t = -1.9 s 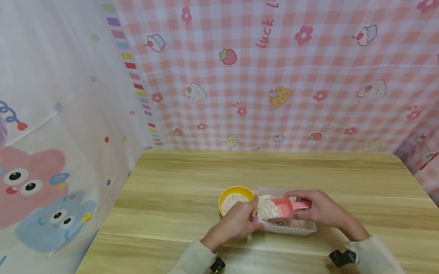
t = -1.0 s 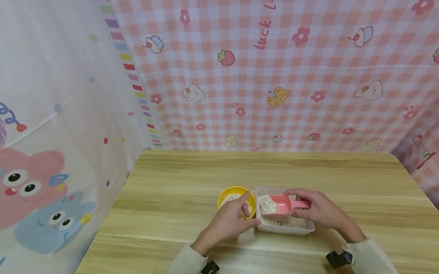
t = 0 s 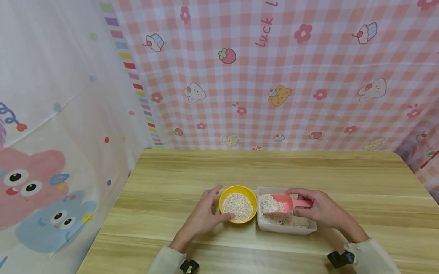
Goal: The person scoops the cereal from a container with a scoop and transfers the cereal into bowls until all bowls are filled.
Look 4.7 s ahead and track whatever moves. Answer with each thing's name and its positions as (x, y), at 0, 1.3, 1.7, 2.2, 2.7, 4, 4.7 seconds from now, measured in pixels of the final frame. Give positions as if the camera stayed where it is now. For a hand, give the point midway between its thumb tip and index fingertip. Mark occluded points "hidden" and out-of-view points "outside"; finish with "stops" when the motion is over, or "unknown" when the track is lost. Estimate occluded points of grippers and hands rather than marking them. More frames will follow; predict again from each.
pink plastic scoop: (284, 203) (283, 201) (284, 201) (278, 195) (271, 189) (263, 190) (261, 190)
right hand: (283, 200) (283, 199) (283, 199) (277, 192) (270, 187) (263, 186) (259, 188)

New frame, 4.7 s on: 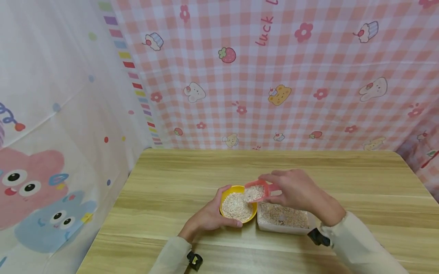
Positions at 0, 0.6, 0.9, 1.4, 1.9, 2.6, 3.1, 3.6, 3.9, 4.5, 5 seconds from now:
pink plastic scoop: (261, 190) (259, 191) (260, 188) (277, 192) (290, 197) (295, 201) (293, 203) (290, 202) (289, 202) (286, 208) (284, 211)
left hand: (235, 199) (235, 199) (234, 199) (234, 200) (234, 199) (234, 200) (238, 199) (255, 205) (260, 206) stops
right hand: (259, 188) (256, 191) (258, 189) (275, 191) (289, 196) (292, 199) (290, 200) (287, 199) (286, 198) (283, 204) (276, 210)

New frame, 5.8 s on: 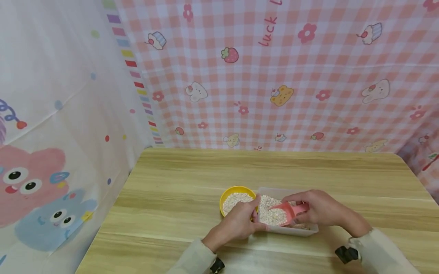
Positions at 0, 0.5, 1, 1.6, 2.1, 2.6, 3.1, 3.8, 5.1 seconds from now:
pink plastic scoop: (286, 212) (284, 209) (284, 207) (284, 206) (284, 206) (284, 205) (285, 205) (284, 205) (280, 199)
left hand: (262, 206) (262, 206) (261, 205) (257, 202) (242, 194) (234, 194) (235, 199) stops
right hand: (282, 208) (283, 204) (283, 202) (283, 201) (283, 200) (283, 201) (283, 200) (283, 200) (279, 194)

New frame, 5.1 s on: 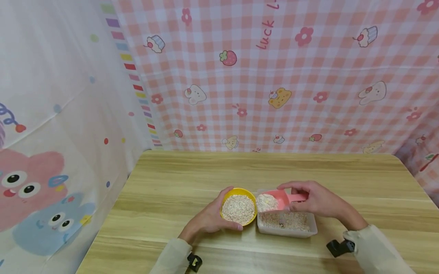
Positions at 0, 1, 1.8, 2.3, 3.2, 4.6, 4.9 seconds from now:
pink plastic scoop: (279, 200) (265, 198) (262, 201) (257, 204) (250, 201) (294, 211) (295, 214)
left hand: (236, 202) (236, 202) (236, 202) (236, 202) (236, 201) (237, 199) (245, 197)
right hand: (278, 195) (265, 194) (260, 198) (255, 201) (250, 200) (293, 208) (294, 211)

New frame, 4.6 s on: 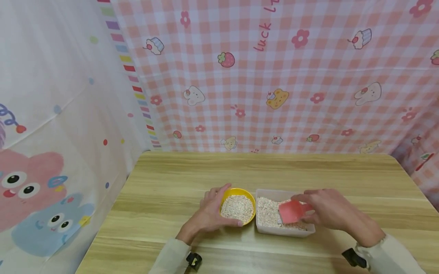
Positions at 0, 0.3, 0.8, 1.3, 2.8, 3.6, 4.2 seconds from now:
pink plastic scoop: (292, 211) (293, 214) (288, 217) (281, 217) (278, 211) (278, 208) (279, 207)
left hand: (236, 199) (243, 197) (258, 206) stops
right hand: (292, 207) (292, 211) (286, 214) (278, 214) (276, 207) (278, 205) (279, 203)

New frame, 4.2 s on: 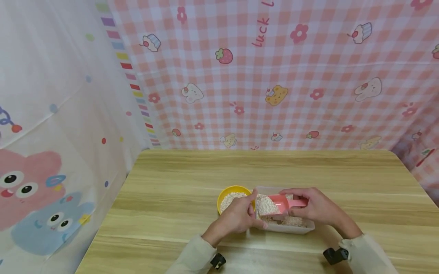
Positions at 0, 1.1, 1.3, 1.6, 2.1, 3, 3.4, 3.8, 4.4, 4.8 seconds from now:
pink plastic scoop: (279, 204) (279, 203) (279, 203) (279, 203) (279, 203) (279, 202) (279, 200) (278, 198) (266, 190) (254, 190)
left hand: (258, 203) (243, 198) (235, 196) (229, 194) (231, 200) (233, 200) unknown
right hand: (279, 200) (279, 200) (279, 200) (279, 199) (279, 199) (279, 198) (280, 198) (279, 195) (264, 188) (254, 187)

